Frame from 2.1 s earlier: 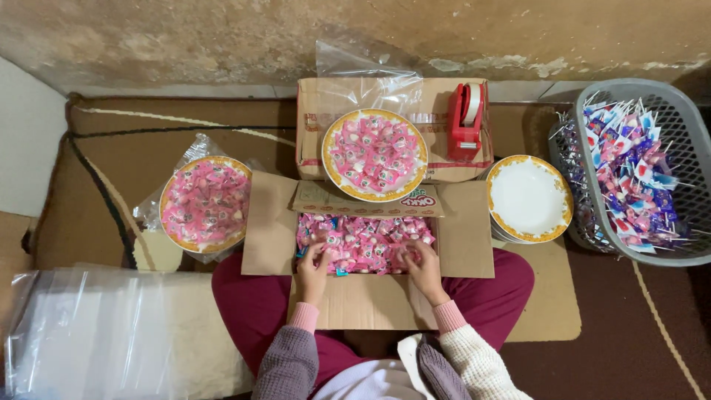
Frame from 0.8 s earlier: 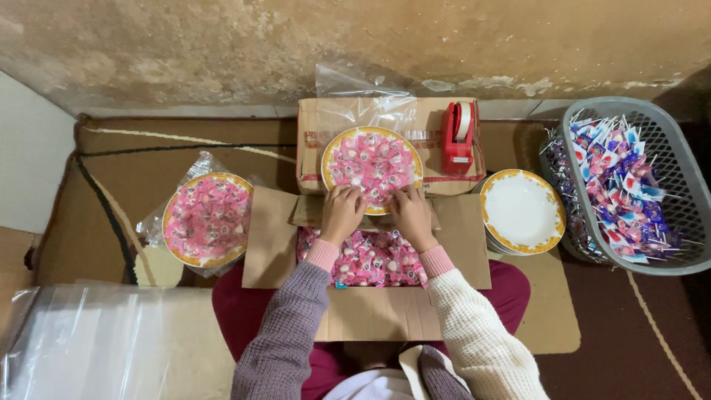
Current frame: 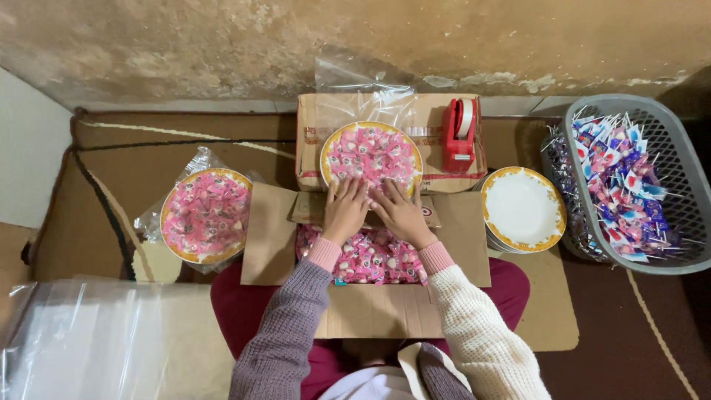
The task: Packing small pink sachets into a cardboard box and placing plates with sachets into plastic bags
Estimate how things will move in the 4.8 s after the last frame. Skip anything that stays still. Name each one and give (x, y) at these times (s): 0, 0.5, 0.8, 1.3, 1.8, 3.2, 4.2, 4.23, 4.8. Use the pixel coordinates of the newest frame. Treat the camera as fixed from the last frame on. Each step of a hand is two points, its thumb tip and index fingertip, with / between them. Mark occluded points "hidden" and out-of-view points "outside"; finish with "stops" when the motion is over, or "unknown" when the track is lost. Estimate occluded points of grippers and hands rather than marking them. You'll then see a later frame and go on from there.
small pink sachet: hidden hidden hidden hidden (331, 270) (351, 187) hidden hidden hidden
small pink sachet: hidden hidden hidden hidden (410, 266) (386, 188) hidden hidden hidden
small pink sachet: hidden hidden hidden hidden hidden hidden (397, 264) (397, 264) (409, 255)
left hand: (369, 201)/(368, 183) (334, 283)/(330, 257) (336, 286)/(332, 266) (333, 285)/(332, 271) (328, 275)/(328, 266) (369, 201)/(367, 187) (335, 277)/(334, 275) (334, 276)/(333, 274) (312, 266)/(309, 255)
right hand: (370, 204)/(370, 189) (416, 264)/(422, 246) (406, 281)/(410, 258) (417, 271)/(414, 254) (411, 273)/(405, 259) (380, 203)/(384, 192) (394, 275)/(392, 258) (395, 274)/(393, 258) (410, 260)/(411, 247)

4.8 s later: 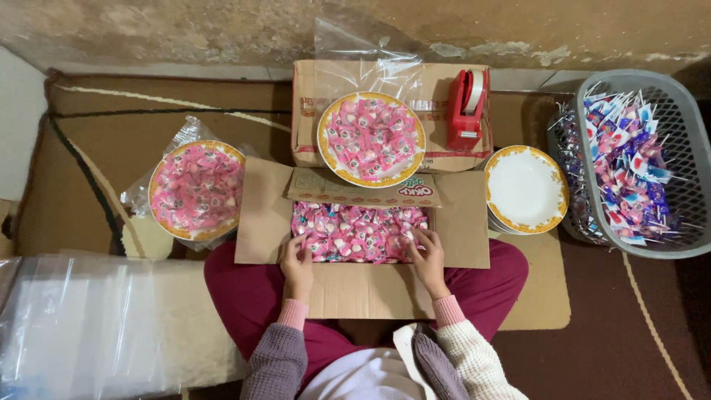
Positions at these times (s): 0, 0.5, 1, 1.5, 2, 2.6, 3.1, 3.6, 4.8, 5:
small pink sachet: (309, 240) (323, 204) (339, 151) (347, 155) hidden hidden hidden hidden hidden hidden
small pink sachet: (408, 237) (411, 216) (394, 169) (387, 160) hidden hidden hidden hidden hidden hidden
small pink sachet: hidden hidden hidden hidden hidden hidden hidden hidden (310, 244) (310, 227)
left hand: (308, 246)/(304, 235) (323, 206)/(318, 197) (351, 162)/(350, 158) (356, 168)/(346, 164) (365, 181)/(369, 166) (366, 178)/(358, 156) (331, 257)/(315, 230) (320, 260)/(319, 237) (313, 248)/(312, 239) (315, 232)/(309, 219)
right hand: (409, 242)/(410, 229) (414, 221)/(414, 212) (391, 170)/(390, 159) (385, 166)/(383, 159) (367, 184)/(370, 166) (371, 181)/(372, 159) (397, 254)/(405, 226) (392, 262)/(399, 235) (422, 244)/(430, 226) (422, 235)/(426, 222)

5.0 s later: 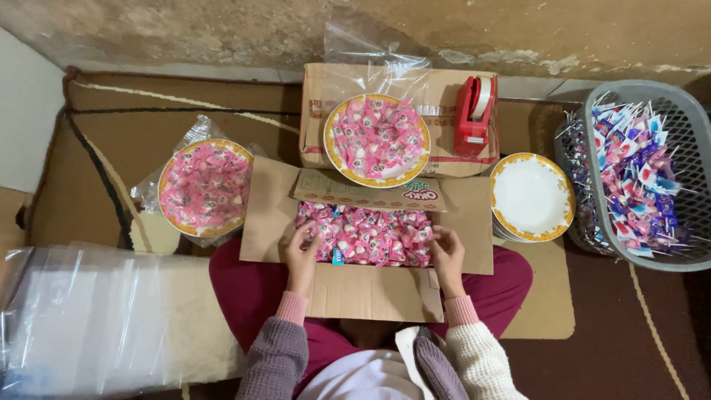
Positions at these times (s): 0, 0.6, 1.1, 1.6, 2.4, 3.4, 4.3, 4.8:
small pink sachet: (317, 229) (362, 166) hidden hidden hidden hidden hidden hidden
small pink sachet: (425, 234) (399, 173) hidden hidden hidden hidden hidden hidden
left hand: (322, 234)/(315, 221) (375, 181)/(374, 171) (384, 192)/(381, 175) (367, 206)/(369, 191) (328, 250)/(320, 224) (320, 248)/(322, 230) (327, 247)/(325, 241) (328, 252)/(331, 241)
right hand: (427, 241)/(432, 228) (396, 182)/(396, 179) (389, 183)/(391, 170) (380, 172)/(384, 156) (400, 262)/(409, 240) (420, 258)/(419, 245) (433, 251)/(430, 244) (427, 251)/(425, 239)

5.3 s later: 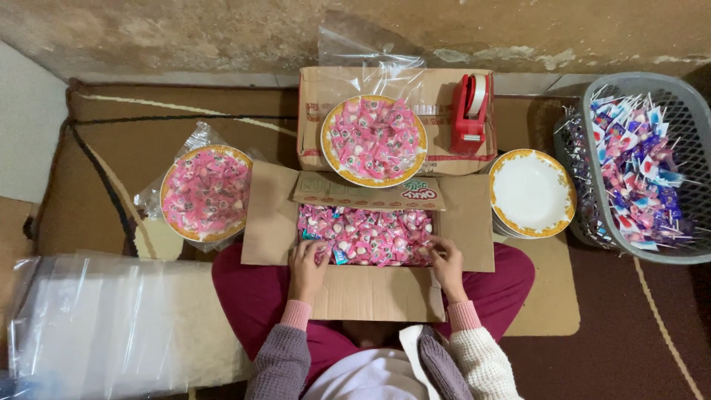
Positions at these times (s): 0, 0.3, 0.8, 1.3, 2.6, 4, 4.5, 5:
small pink sachet: (323, 247) (328, 207) (360, 155) hidden hidden hidden hidden hidden
small pink sachet: (423, 243) (418, 194) (392, 172) hidden hidden hidden hidden hidden
small pink sachet: hidden hidden hidden hidden hidden (333, 238) (333, 227) (368, 170)
small pink sachet: hidden hidden hidden hidden hidden (405, 243) (410, 240) (396, 175)
left hand: (327, 256)/(326, 245) (334, 213)/(327, 208) (377, 164)/(369, 154) (373, 176)/(369, 167) (363, 257)/(364, 238) (341, 245)/(339, 233) (336, 233)/(330, 224) (371, 185)/(378, 181)
right hand: (429, 248)/(428, 238) (427, 200)/(426, 190) (395, 181)/(390, 181) (379, 179)/(377, 165) (381, 248)/(381, 230) (408, 250)/(401, 237) (410, 245)/(407, 234) (397, 182)/(395, 177)

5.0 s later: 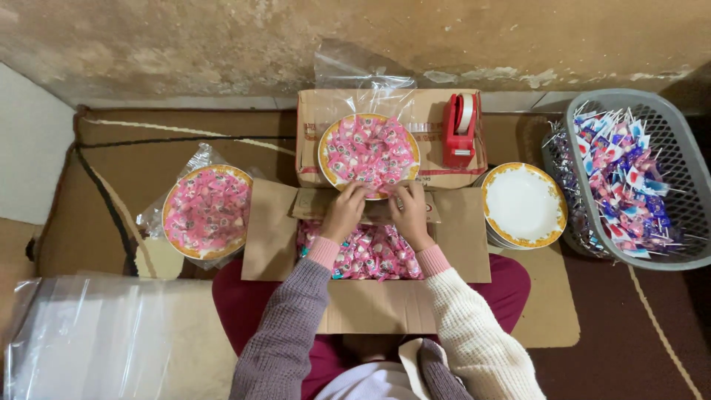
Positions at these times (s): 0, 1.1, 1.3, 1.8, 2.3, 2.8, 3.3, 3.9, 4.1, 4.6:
small pink sachet: hidden hidden hidden hidden hidden hidden hidden (323, 251) (319, 225) (343, 179)
small pink sachet: hidden hidden hidden hidden hidden hidden hidden (412, 258) (412, 229) (389, 180)
left hand: (366, 198)/(373, 194) (371, 181)/(369, 174) (369, 181)/(367, 171) (356, 182)/(359, 171) (365, 213)/(371, 200) (354, 274)/(357, 262) (349, 277)/(351, 261) (329, 258)/(330, 254) (320, 225)/(322, 219) (354, 191)/(353, 184)
right hand: (391, 194)/(388, 190) (368, 180)/(372, 161) (368, 178)/(369, 159) (375, 186)/(377, 172) (398, 222)/(395, 215) (382, 272)/(387, 252) (393, 265)/(393, 258) (405, 255)/(407, 258) (415, 226)/(415, 229) (388, 195)/(385, 183)

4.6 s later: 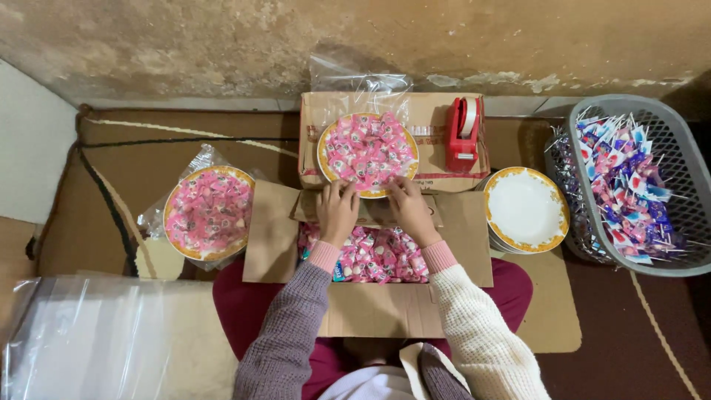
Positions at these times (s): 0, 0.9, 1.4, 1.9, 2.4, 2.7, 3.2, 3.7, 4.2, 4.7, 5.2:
small pink sachet: hidden hidden hidden hidden hidden (336, 263) (334, 247) (347, 172) (352, 169) hidden hidden
small pink sachet: hidden hidden hidden hidden hidden (424, 264) (423, 237) (391, 183) hidden hidden hidden
left hand: (356, 194)/(355, 187) (352, 235)/(354, 227) (357, 284)/(357, 262) (355, 281)/(355, 269) (348, 269)/(342, 260) (348, 267)/(340, 258) (346, 250)/(340, 243) (357, 181)/(355, 170) (359, 182)/(361, 172) stops
right hand: (390, 197)/(388, 186) (414, 226)/(411, 222) (394, 276)/(397, 253) (399, 274)/(402, 257) (411, 266)/(415, 263) (418, 264)/(420, 262) (420, 243)/(421, 239) (389, 188)/(389, 178) (388, 209)/(391, 209) (360, 210)/(364, 201) (374, 196)/(371, 177)

